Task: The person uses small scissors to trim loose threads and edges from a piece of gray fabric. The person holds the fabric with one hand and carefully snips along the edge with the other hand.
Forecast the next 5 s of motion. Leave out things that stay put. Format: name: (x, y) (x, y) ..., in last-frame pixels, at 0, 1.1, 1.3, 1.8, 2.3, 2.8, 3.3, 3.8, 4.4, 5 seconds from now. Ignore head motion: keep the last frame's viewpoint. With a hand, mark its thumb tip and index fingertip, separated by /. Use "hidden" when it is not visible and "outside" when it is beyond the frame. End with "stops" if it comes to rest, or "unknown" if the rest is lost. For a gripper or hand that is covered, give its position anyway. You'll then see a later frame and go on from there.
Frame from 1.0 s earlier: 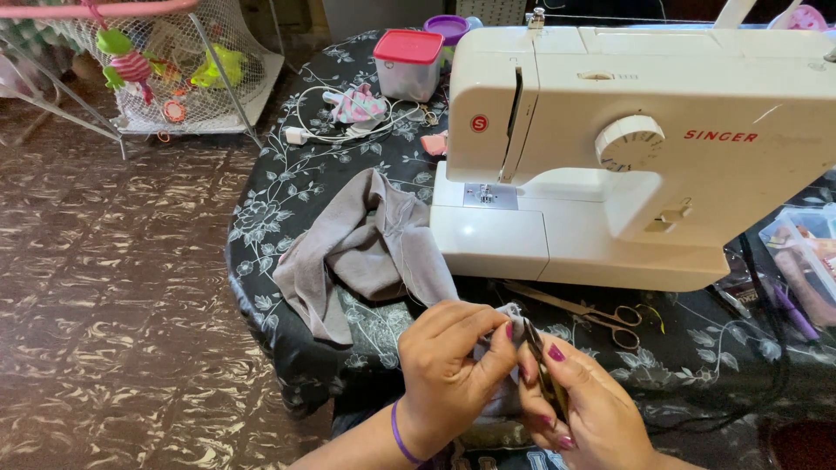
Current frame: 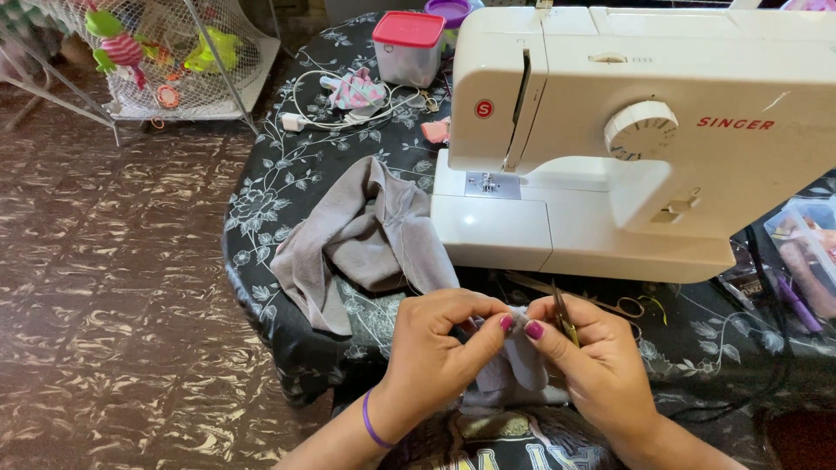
small yellow-green thread snips: (566, 320) (560, 330) (559, 331) (548, 335) (537, 329) (543, 309) (536, 370) (532, 368) (528, 371) (526, 364)
gray fabric garment: (402, 245) (399, 243) (400, 244) (414, 239) (424, 241) (407, 252) stops
left hand: (509, 316)/(510, 318) (518, 312)/(509, 322) (519, 318)/(518, 315) (515, 322)/(512, 323) (512, 326)/(511, 327) (499, 327)/(502, 335) (506, 322)/(507, 327) stops
right hand: (530, 326)/(527, 327) (532, 328)/(526, 330) (532, 330)/(525, 331) (521, 331)/(518, 339) (516, 336)/(513, 337) (519, 325)/(519, 325) (538, 344)/(523, 381) (536, 339)/(522, 380) (531, 345)/(516, 383) (527, 342)/(516, 379)

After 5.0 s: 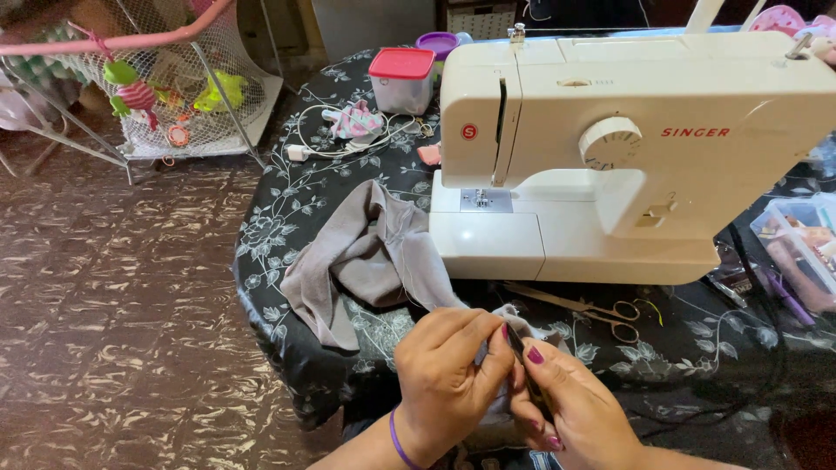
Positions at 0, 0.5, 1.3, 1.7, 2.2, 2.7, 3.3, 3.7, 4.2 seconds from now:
small yellow-green thread snips: (526, 367) (528, 370) (530, 368) (560, 353) (557, 347) (558, 346) (572, 338) (588, 337) (556, 351)
left hand: (499, 324)/(505, 328) (503, 327)/(510, 331) (504, 328)/(506, 328) (507, 333)/(512, 338) (504, 334)/(505, 337) (508, 350)/(512, 351) (534, 364)/(529, 335) (499, 335)/(502, 337) (503, 342)/(511, 339)
right hand: (526, 346)/(518, 382) (528, 345)/(521, 385) (530, 351)/(530, 392) (521, 350)/(518, 336) (538, 357)/(532, 357) (529, 360)/(526, 343) (531, 353)/(539, 357) (544, 341)/(543, 338) (535, 344)/(526, 338)

